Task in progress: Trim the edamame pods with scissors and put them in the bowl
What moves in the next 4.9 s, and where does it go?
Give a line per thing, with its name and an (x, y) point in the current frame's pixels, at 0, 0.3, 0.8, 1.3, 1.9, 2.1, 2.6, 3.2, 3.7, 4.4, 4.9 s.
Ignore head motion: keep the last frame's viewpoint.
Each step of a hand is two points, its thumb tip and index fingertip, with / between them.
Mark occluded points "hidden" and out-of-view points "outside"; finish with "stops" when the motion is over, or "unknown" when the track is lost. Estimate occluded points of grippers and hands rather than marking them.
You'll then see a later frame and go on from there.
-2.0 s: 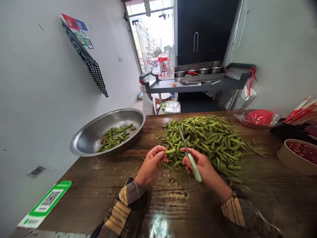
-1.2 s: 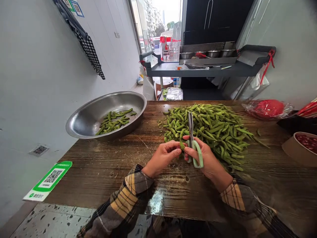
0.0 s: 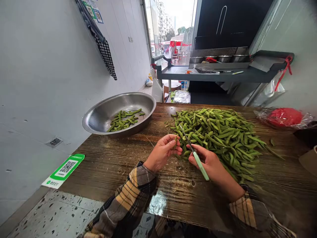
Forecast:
scissors with mint green handles: (194, 152) (191, 156) (190, 157) (191, 157) (191, 157) (191, 156) (190, 156) (197, 148) (198, 147) (193, 153) (194, 153)
left hand: (178, 141)/(179, 140) (176, 140)/(174, 139) (183, 146)/(180, 146) (179, 143)/(175, 142) (176, 140)/(173, 140) (177, 140)/(173, 141) (177, 139)/(172, 139) (176, 142)/(174, 142) (176, 138)/(176, 139) (175, 138)/(174, 134) (179, 143)/(180, 140)
right hand: (188, 158)/(186, 147) (187, 162)/(186, 147) (185, 164)/(185, 148) (186, 161)/(184, 150) (186, 164)/(186, 149) (186, 165)/(186, 148) (185, 161)/(185, 150) (192, 151)/(188, 146) (192, 151)/(189, 145) (189, 157)/(182, 152) (190, 156)/(183, 152)

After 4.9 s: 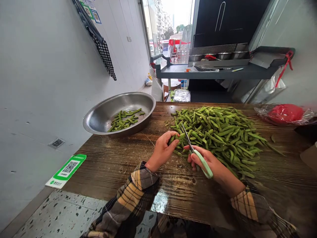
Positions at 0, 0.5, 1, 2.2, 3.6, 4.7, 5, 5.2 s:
scissors with mint green handles: (194, 151) (192, 151) (193, 151) (189, 156) (199, 144) (196, 147) (194, 152) (193, 154)
green edamame pod: (175, 138) (178, 137) (176, 141) (176, 148) hidden hidden hidden hidden
green edamame pod: hidden hidden hidden hidden hidden (177, 137) (175, 141) (175, 146)
left hand: (179, 141)/(180, 138) (176, 138)/(177, 134) (175, 137)/(176, 139) (180, 142)/(178, 146) (177, 148)/(178, 146) (180, 141)/(181, 141) (177, 139)/(179, 144) (177, 141)/(178, 148)
right hand: (190, 154)/(183, 150) (187, 154)/(184, 154) (187, 157)/(184, 149) (184, 161)/(183, 154) (195, 147)/(190, 143) (191, 152)/(186, 146) (188, 159)/(185, 148) (188, 162)/(184, 150)

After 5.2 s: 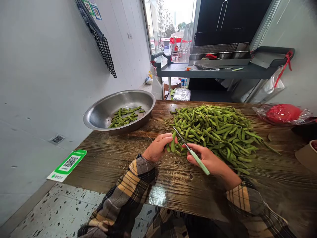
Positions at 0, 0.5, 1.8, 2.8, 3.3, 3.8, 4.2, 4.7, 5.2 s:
scissors with mint green handles: (190, 151) (190, 150) (190, 148) (199, 139) (208, 134) (206, 135) (194, 144) (192, 152) (189, 152)
green edamame pod: (173, 142) (174, 146) (174, 134) (132, 104) hidden hidden hidden hidden hidden
green edamame pod: hidden hidden hidden hidden hidden hidden (177, 135) (178, 139) (176, 143)
left hand: (175, 138)/(176, 144) (177, 141)/(177, 148) (176, 136)/(174, 133) (139, 109)/(136, 104) (175, 124)/(175, 125) (186, 131)/(184, 132) (181, 131)/(179, 134) (181, 138)/(179, 142) (181, 139)/(178, 145)
right hand: (185, 158)/(182, 147) (184, 156)/(180, 150) (185, 150)/(182, 150) (196, 140)/(190, 140) (206, 135)/(198, 134) (204, 135)/(196, 134) (191, 148)/(185, 144) (186, 159)/(185, 145) (184, 157)/(183, 144)

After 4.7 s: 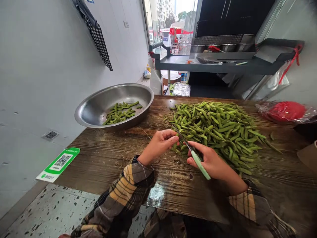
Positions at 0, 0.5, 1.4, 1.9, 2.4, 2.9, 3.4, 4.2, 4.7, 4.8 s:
scissors with mint green handles: (192, 152) (190, 152) (191, 148) (192, 147) (191, 147) (200, 139) (199, 140) (196, 144) (192, 147) (192, 148)
green edamame pod: (178, 139) (176, 142) (171, 128) (176, 132) (173, 130) hidden hidden hidden hidden hidden
left hand: (181, 138)/(179, 141) (181, 139)/(178, 144) (167, 128)/(165, 127) (175, 133)/(173, 131) (169, 128)/(168, 129) (184, 145)/(181, 145) (178, 139)/(175, 140) (181, 139)/(176, 139) (181, 137)/(178, 141) (181, 137)/(177, 142)
right hand: (187, 160)/(185, 144) (184, 157)/(183, 143) (187, 153)/(182, 147) (187, 151)/(182, 147) (186, 151)/(183, 148) (196, 142)/(190, 138) (195, 143)/(189, 139) (191, 147)/(186, 140) (186, 153)/(182, 145) (186, 153)/(182, 145)

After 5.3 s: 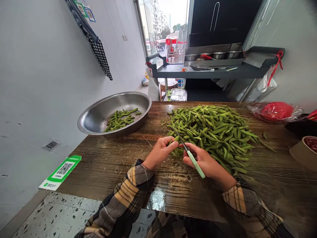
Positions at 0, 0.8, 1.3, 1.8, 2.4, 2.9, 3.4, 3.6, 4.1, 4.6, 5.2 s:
green edamame pod: (176, 140) (174, 141) (170, 135) (172, 136) (165, 134) (162, 134) hidden hidden hidden hidden hidden
green edamame pod: hidden hidden hidden hidden hidden hidden (168, 137) (168, 134) (167, 136) (170, 136) (173, 147)
left hand: (180, 143)/(176, 149) (177, 142)/(169, 148) (169, 134)/(166, 135) (171, 134)/(167, 138) (169, 133)/(166, 135) (166, 135)/(166, 136) (169, 140)/(167, 140) (172, 137)/(171, 136) (174, 138)/(173, 139) (175, 137)/(176, 138) (178, 141)/(175, 144)
right hand: (182, 159)/(179, 147) (182, 157)/(178, 152) (183, 153)/(180, 151) (184, 155)/(180, 150) (181, 155)/(179, 154) (185, 150)/(182, 148) (184, 151)/(181, 148) (184, 151)/(181, 148) (183, 155)/(179, 148) (182, 157)/(178, 149) (181, 158)/(179, 149)

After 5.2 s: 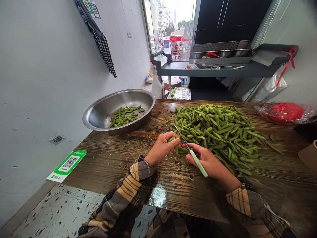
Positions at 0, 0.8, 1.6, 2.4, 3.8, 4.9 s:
scissors with mint green handles: (191, 151) (193, 147) (192, 147) (197, 142) (191, 150) (193, 148)
green edamame pod: (176, 145) (171, 130) (172, 135) hidden hidden hidden
green edamame pod: hidden hidden hidden (179, 145) (176, 145) (176, 133)
left hand: (182, 140)/(178, 142) (168, 129)/(165, 130) (174, 132)/(171, 133) (183, 149)/(184, 147) (182, 138)/(178, 140) (174, 132)/(169, 132)
right hand: (185, 157)/(182, 147) (187, 151)/(183, 147) (186, 150)/(184, 149) (192, 145)/(189, 141) (185, 157)/(181, 147) (188, 152)/(184, 147)

